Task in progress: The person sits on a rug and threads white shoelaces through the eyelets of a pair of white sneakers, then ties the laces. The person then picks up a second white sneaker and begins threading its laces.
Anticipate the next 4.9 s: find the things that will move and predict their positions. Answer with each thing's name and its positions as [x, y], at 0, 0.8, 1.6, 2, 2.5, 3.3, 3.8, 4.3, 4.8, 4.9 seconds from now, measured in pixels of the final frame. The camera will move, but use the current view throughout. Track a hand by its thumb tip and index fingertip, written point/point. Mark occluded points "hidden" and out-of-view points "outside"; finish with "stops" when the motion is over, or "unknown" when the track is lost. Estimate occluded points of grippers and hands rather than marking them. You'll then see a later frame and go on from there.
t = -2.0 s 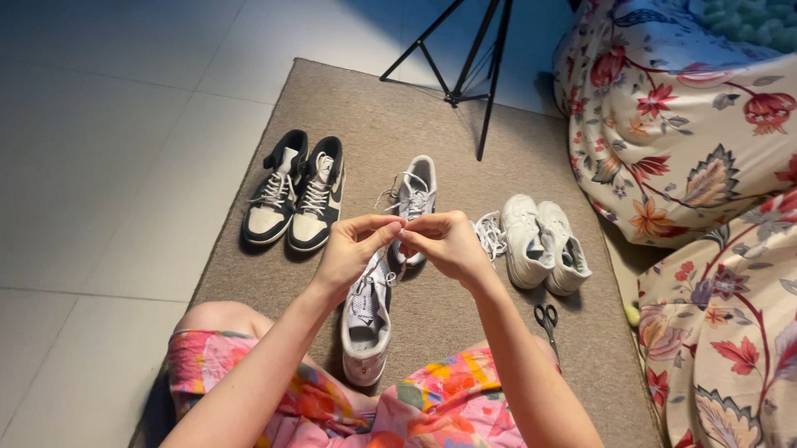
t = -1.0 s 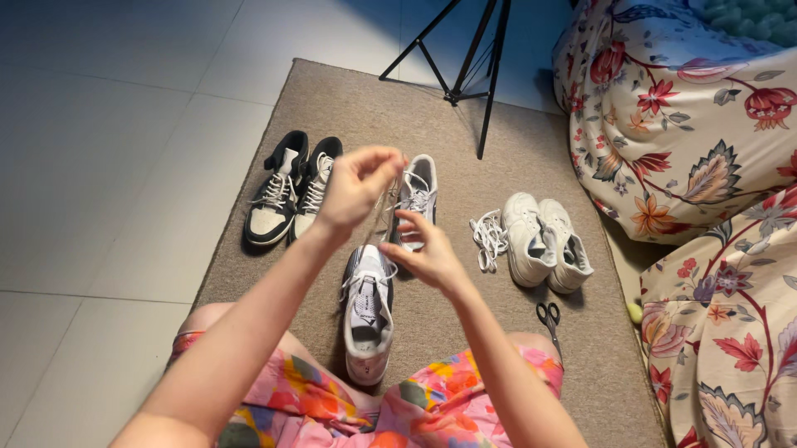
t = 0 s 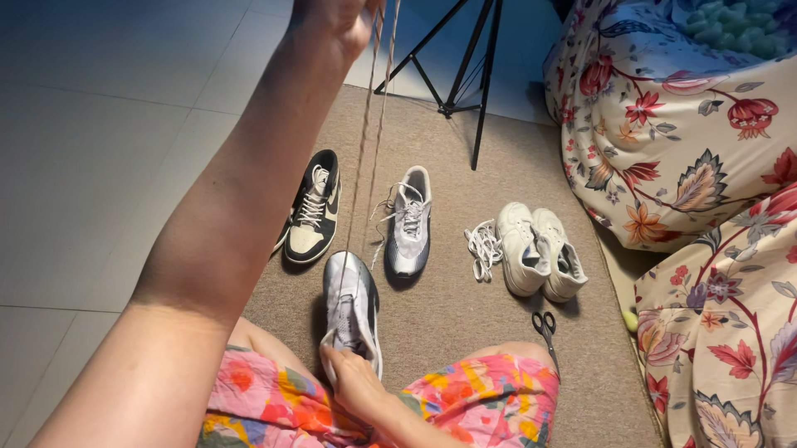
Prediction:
white speckled shoelace: hidden [368, 256] [370, 182] [387, 182] [379, 167] [381, 157] [362, 204] [351, 280] [338, 245] [340, 253]
right hand: [338, 372]/[325, 346] [397, 265]/[369, 283] [358, 269]/[365, 254] [374, 286]/[376, 284] [368, 289]/[370, 286] [362, 252]/[362, 245] [372, 198]/[368, 200] [356, 234]/[351, 229] [361, 227]/[354, 222] [362, 229]/[355, 224]

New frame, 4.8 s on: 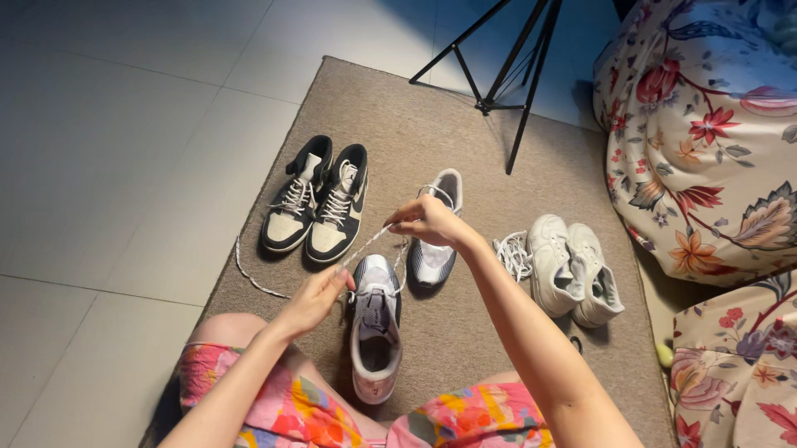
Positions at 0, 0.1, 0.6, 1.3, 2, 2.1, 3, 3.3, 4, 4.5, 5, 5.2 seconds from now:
white speckled shoelace: [364, 249] [365, 257] [362, 269] [367, 289] [372, 294] [374, 297] [377, 288] [390, 283] [384, 280] [397, 304] [429, 309] [431, 315]
left hand: [344, 272]/[350, 289] [336, 277]/[343, 295] [345, 314]/[352, 311] [362, 295]/[360, 291] [377, 303]/[368, 292] [376, 310]/[368, 291] [375, 252]/[371, 259] [391, 244]/[378, 248] [394, 248]/[391, 252] [383, 273]/[385, 271] [378, 298]/[385, 285] [375, 295]/[378, 278]
right hand: [389, 232]/[382, 225] [390, 234]/[383, 228] [383, 239]/[379, 232] [372, 301]/[372, 294] [376, 305]/[381, 302] [382, 312]/[387, 310] [388, 356]/[389, 356] [370, 356]/[371, 352] [418, 349]/[417, 357] [457, 346]/[452, 351] [688, 330]/[651, 337] [671, 336]/[643, 352]

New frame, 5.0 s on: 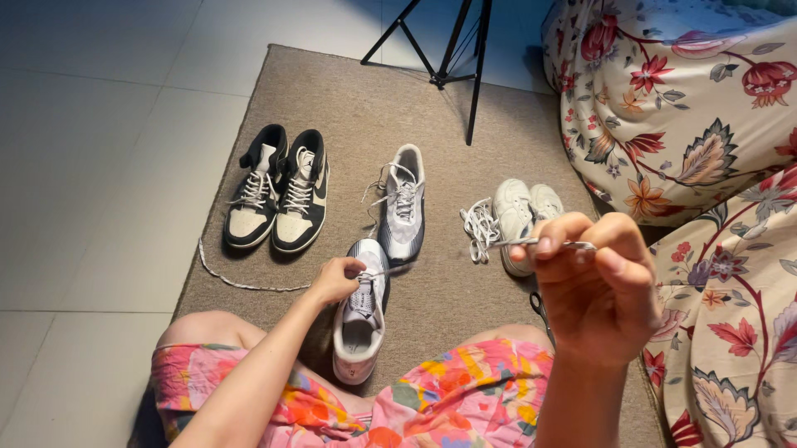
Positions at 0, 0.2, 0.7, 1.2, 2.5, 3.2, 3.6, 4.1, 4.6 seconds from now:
white and grey running sneaker: [361, 311] [366, 308] [368, 311] [367, 312] [367, 312] [362, 308] [354, 296] [324, 290] [331, 289]
white speckled shoelace: [392, 270] [396, 278] [359, 271] [377, 250] [376, 265] [369, 269] [380, 252] [363, 287] [366, 290]
left hand: [360, 282]/[366, 268] [357, 279]/[359, 263] [350, 267]/[345, 266] [360, 262]/[356, 238] [291, 249]/[284, 265] [399, 314]/[372, 311] [360, 317]/[368, 308] [351, 302]/[352, 306] [369, 273]/[374, 289]
right hand: [614, 260]/[586, 271] [604, 269]/[583, 287] [362, 281]/[369, 253] [391, 197]/[384, 207] [543, 165]/[534, 165] [458, 156]/[448, 145] [476, 158]/[474, 153] [382, 311]/[378, 302] [370, 330]/[373, 320]

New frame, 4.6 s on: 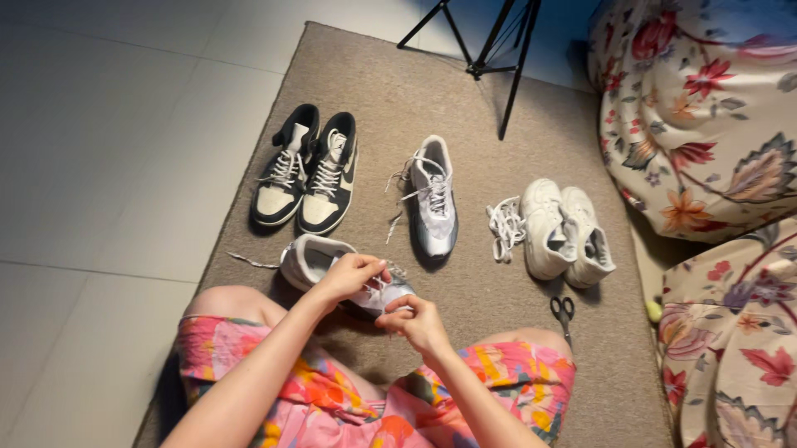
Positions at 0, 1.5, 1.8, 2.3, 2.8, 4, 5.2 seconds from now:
white and grey running sneaker: [346, 279] [364, 303] [364, 304] [371, 301] [366, 302] [361, 306] [372, 302]
white speckled shoelace: [380, 281] [392, 290] [392, 291] [393, 293] [359, 286] [257, 279] [428, 286]
left hand: [384, 265]/[388, 281] [381, 306]/[386, 305] [383, 315]/[384, 310] [366, 298]/[364, 297] [288, 251]/[293, 252] outside/[12, 207] [384, 279]/[392, 274]
right hand: [383, 322]/[386, 312] [396, 314]/[409, 305] [392, 316]/[407, 306] [425, 298]/[429, 298] [439, 280]/[438, 280] [405, 298]/[403, 302] [531, 190]/[516, 189]

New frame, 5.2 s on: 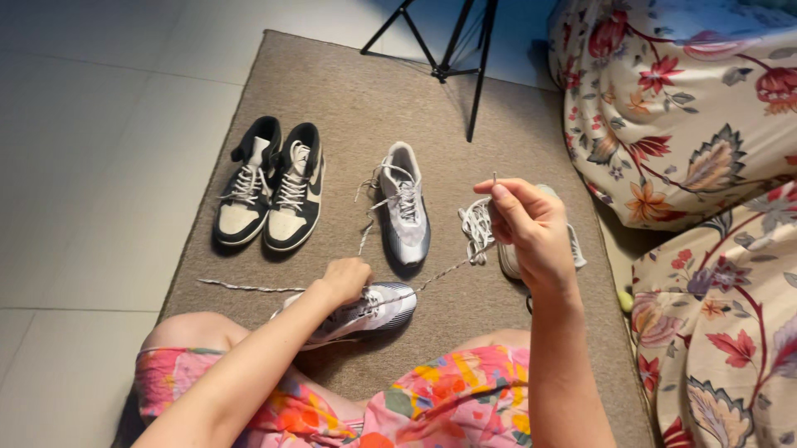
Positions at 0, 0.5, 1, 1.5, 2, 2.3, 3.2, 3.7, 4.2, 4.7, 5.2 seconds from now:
white and grey running sneaker: [350, 312] [346, 314] [338, 310] [341, 314] [341, 316] [343, 315] [339, 318] [333, 323] [336, 324] [340, 326] [345, 322]
white speckled shoelace: [398, 296] [399, 312] [351, 280] [359, 283] [350, 283] [350, 282] [339, 304] [267, 312] [250, 303] [368, 300] [372, 312]
left hand: [362, 286]/[371, 280] [375, 286]/[382, 277] [353, 292]/[356, 303] [352, 304]/[350, 304] [350, 306]/[349, 306] [350, 308]/[350, 307] [282, 320]/[284, 319] [79, 336]/[111, 332] outside [282, 308]/[278, 291] [348, 340]/[355, 324]
right hand: [498, 192]/[482, 191] [441, 235]/[434, 232] [370, 285]/[369, 288] [375, 294]/[375, 290] [362, 299]/[363, 298] [360, 295]/[363, 294] [366, 276]/[367, 284] [362, 279]/[361, 281] [371, 294]/[376, 291] [374, 240]/[367, 240] [392, 219]/[364, 197]

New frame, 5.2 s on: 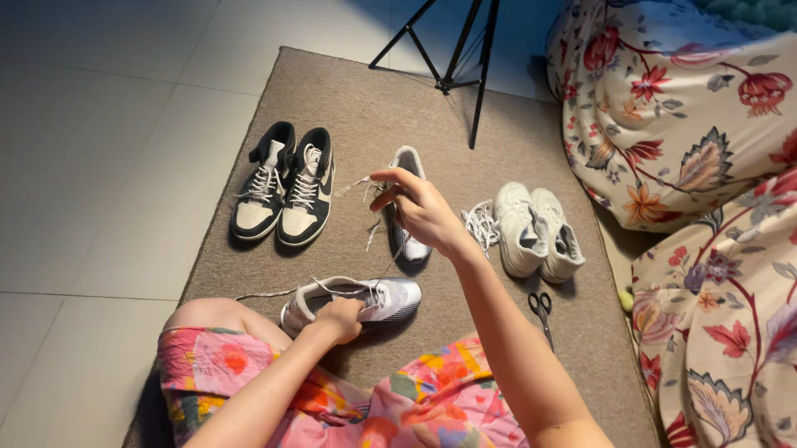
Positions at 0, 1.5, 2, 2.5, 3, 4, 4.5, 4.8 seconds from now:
white speckled shoelace: [380, 281] [384, 306] [373, 300] [371, 295] [370, 297] [369, 295] [310, 302] [281, 308]
left hand: [355, 323]/[361, 309] [351, 312]/[354, 306] [352, 311]/[359, 304] [349, 310]/[362, 304] [361, 302]/[367, 305] [339, 286]/[339, 284] [213, 267]/[217, 268] [135, 262]/[136, 259]
right hand: [398, 197]/[373, 178] [432, 212]/[407, 194] [382, 296]/[382, 295] [375, 311]/[380, 310] [370, 312]/[375, 311] [382, 315]/[386, 307] [390, 287]/[391, 282] [384, 297]/[384, 294]

